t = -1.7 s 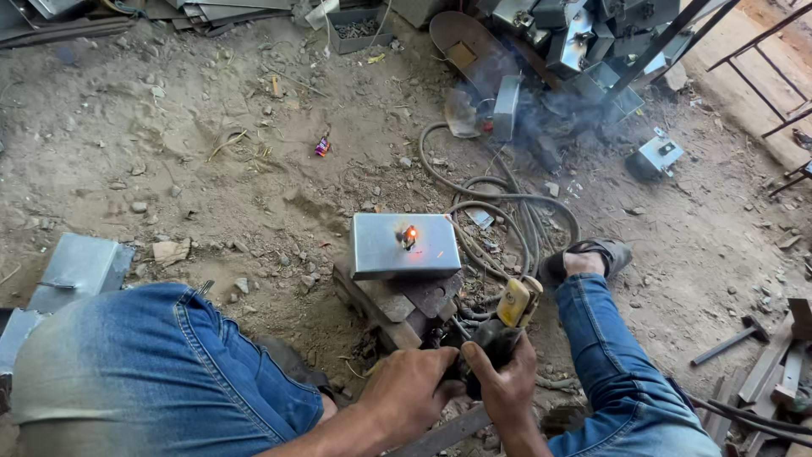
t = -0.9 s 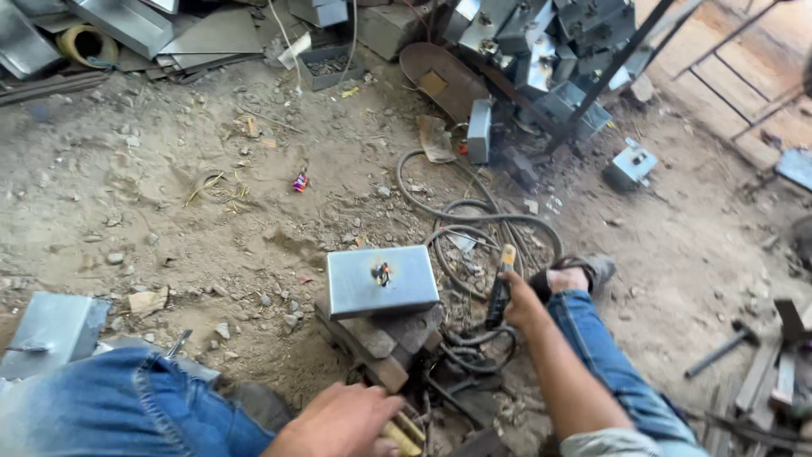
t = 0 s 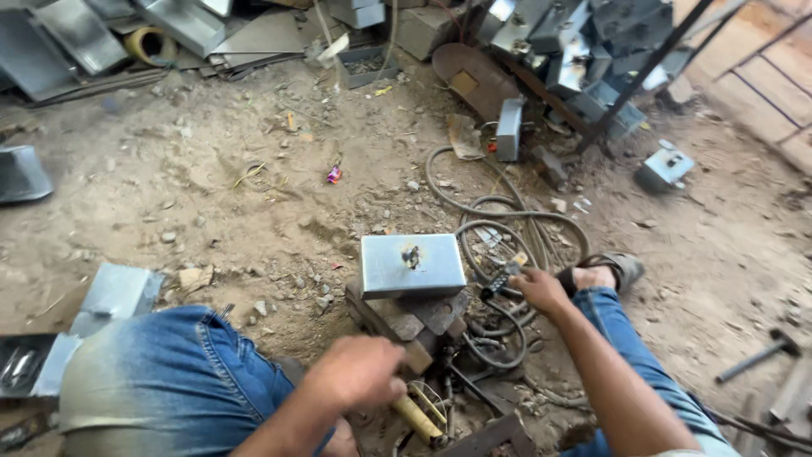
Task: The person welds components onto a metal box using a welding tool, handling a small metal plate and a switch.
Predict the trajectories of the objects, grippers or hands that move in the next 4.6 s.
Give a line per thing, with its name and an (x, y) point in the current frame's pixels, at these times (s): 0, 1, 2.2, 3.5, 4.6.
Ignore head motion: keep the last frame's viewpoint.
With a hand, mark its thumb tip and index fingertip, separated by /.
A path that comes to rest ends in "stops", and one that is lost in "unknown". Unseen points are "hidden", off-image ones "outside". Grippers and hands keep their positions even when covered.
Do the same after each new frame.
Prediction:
yellow and black welding electrode holder: (502, 277) (491, 275) (491, 275) (491, 275) (486, 271)
left hand: (401, 393)/(389, 373) (368, 270)/(357, 273) (144, 426)/(125, 404) (180, 420)/(157, 414) (53, 352)/(75, 340)
right hand: (506, 278)/(513, 267) (486, 311)/(487, 299) (500, 327)/(503, 317) (497, 338)/(501, 326) (496, 264)/(503, 271)

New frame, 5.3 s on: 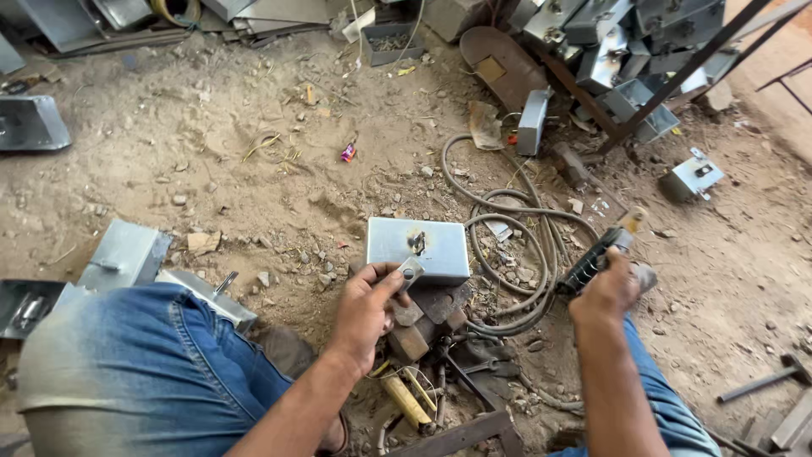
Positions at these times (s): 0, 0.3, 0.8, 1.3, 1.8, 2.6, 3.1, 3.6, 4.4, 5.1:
yellow and black welding electrode holder: (601, 254) (562, 327) (566, 313) (576, 317) (564, 316) (545, 324) (547, 320) (547, 318) (551, 322) (555, 317)
small metal plate with a hole: (410, 272) (392, 283) (384, 277) (396, 291) (389, 283) (382, 278) (363, 266) (363, 270) hidden hidden
left hand: (395, 274)/(403, 272) (386, 285)/(392, 283) (386, 289)/(383, 281) (398, 301)/(400, 294) (381, 285)/(385, 286) (384, 285)/(384, 285) (367, 275)/(370, 278) (359, 269)/(367, 273) (314, 246)/(322, 253) (324, 300)/(324, 305)
right hand: (612, 251)/(606, 257) (586, 323)/(564, 306) (570, 323)/(574, 296) (578, 321)/(590, 299) (572, 316)/(585, 296) (544, 321)/(541, 314) (545, 318)/(545, 307) (544, 316)/(541, 311) (550, 314)/(547, 308) (565, 313)/(557, 307)

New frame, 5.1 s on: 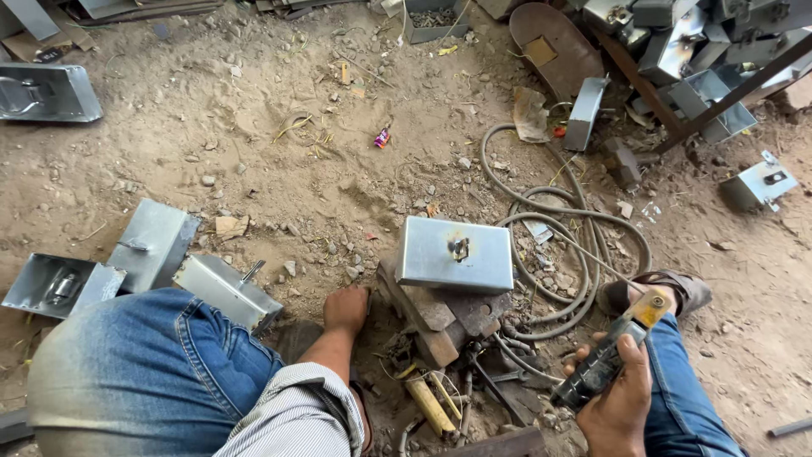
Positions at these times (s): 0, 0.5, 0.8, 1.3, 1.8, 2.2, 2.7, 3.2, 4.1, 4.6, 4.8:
yellow and black welding electrode holder: (617, 345) (615, 335) (620, 336) (617, 354) (608, 358) (521, 359) (503, 358) (503, 364) (503, 355) (519, 348) (520, 351)
small metal plate with a hole: hidden hidden (383, 239) (432, 288) (422, 286) (421, 285) (423, 288) (421, 290) (422, 285) (427, 275) (428, 278)
left hand: (358, 294)/(357, 298) (364, 289)/(354, 292) (379, 232)/(379, 233) (433, 300)/(432, 293) (424, 297)/(416, 290) (419, 298)/(401, 305) (423, 303)/(405, 310) (421, 299)/(398, 307) (421, 299)/(405, 308) (426, 289)/(413, 290) (430, 289)/(419, 285)
right hand: (628, 342)/(617, 334) (619, 330)/(610, 324) (625, 332)/(614, 327) (614, 352)/(609, 339) (571, 375)/(611, 332) (486, 388)/(535, 331) (469, 395)/(522, 334) (467, 398)/(518, 339) (478, 391)/(528, 334) (487, 384)/(538, 330) (488, 384)/(539, 330)

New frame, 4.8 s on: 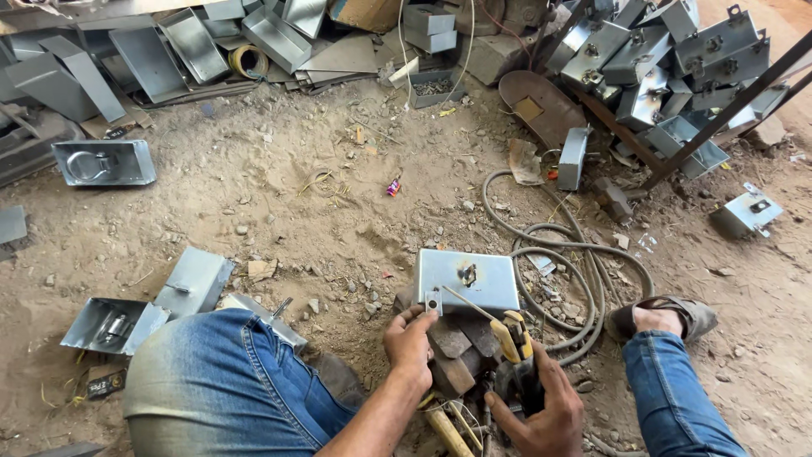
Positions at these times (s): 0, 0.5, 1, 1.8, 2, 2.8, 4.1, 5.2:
yellow and black welding electrode holder: (519, 359) (516, 360) (513, 360) (509, 364) (510, 364) (505, 366) (506, 367) (500, 363)
left hand: (435, 313)/(425, 310) (432, 313)/(428, 311) (429, 312)/(427, 311) (429, 319)/(429, 325) (429, 318)/(428, 324) (427, 316)/(427, 326) (427, 319)/(427, 325) (431, 319)/(432, 333)
right hand: (492, 393)/(535, 338) (490, 392)/(533, 339) (487, 393)/(529, 340) (483, 396)/(529, 345) (482, 399)/(526, 347) (477, 399)/(517, 355) (483, 398)/(526, 345) (473, 401)/(510, 337)

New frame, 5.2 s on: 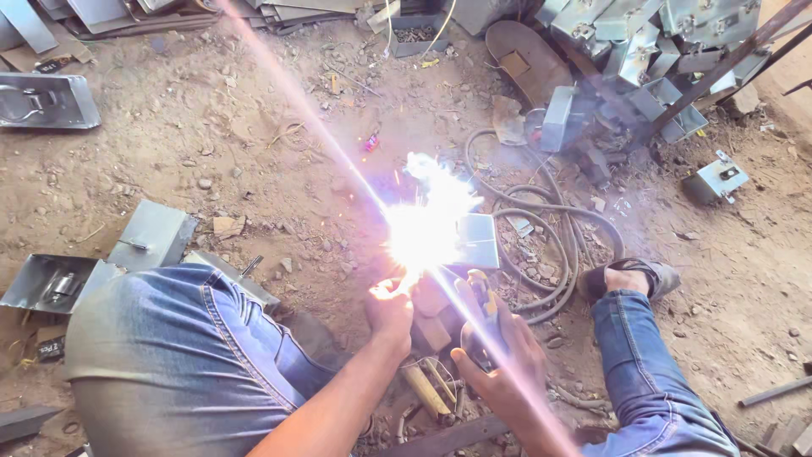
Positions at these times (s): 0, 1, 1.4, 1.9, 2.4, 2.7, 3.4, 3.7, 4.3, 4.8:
yellow and black welding electrode holder: (485, 320) (544, 321) (551, 321) (561, 323) (558, 323) (559, 319) (518, 327) (498, 325) (493, 331) (493, 331)
small metal plate with a hole: hidden hidden hidden hidden hidden (392, 312) (411, 271) stops
left hand: (415, 275)/(416, 289) (446, 438)/(434, 433) (385, 384)/(385, 376) (352, 350)/(352, 352) (349, 345)/(351, 348) (378, 318)/(374, 315) (413, 279)/(403, 280) (414, 283)/(401, 285) stops
right hand: (457, 357)/(497, 295) (503, 353)/(553, 310) (512, 348)/(559, 301) (520, 348)/(571, 303) (520, 349)/(565, 309) (515, 347)/(560, 305) (485, 359)/(533, 309) (469, 359)/(516, 308) (465, 364)/(508, 310) (463, 365)/(510, 310)

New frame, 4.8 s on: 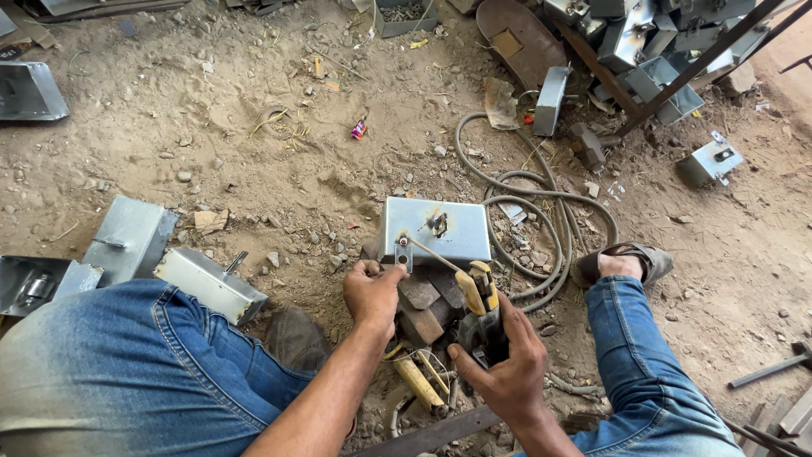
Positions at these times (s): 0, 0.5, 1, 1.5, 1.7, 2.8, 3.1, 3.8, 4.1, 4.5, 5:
yellow and black welding electrode holder: (483, 311) (483, 311) (471, 311) (475, 310) (471, 311) (484, 309) (472, 311) (496, 313) (501, 306) (512, 307) (495, 328)
left hand: (401, 269)/(385, 269) (403, 270)/(386, 269) (403, 266)/(384, 269) (402, 265)/(382, 270) (396, 269)/(385, 265) (403, 264)/(381, 271) (400, 269)/(381, 272) (402, 267)/(381, 276) (403, 269)/(388, 277) (406, 273)/(396, 283) (476, 360)/(456, 382)
right hand: (455, 345)/(500, 289) (455, 343)/(498, 289) (443, 346)/(478, 295) (448, 344)/(493, 289) (445, 348)/(491, 288) (455, 343)/(501, 288) (445, 346)/(491, 289) (461, 339)/(508, 290) (468, 338)/(515, 289) (482, 336)/(515, 301) (457, 353)/(487, 335)

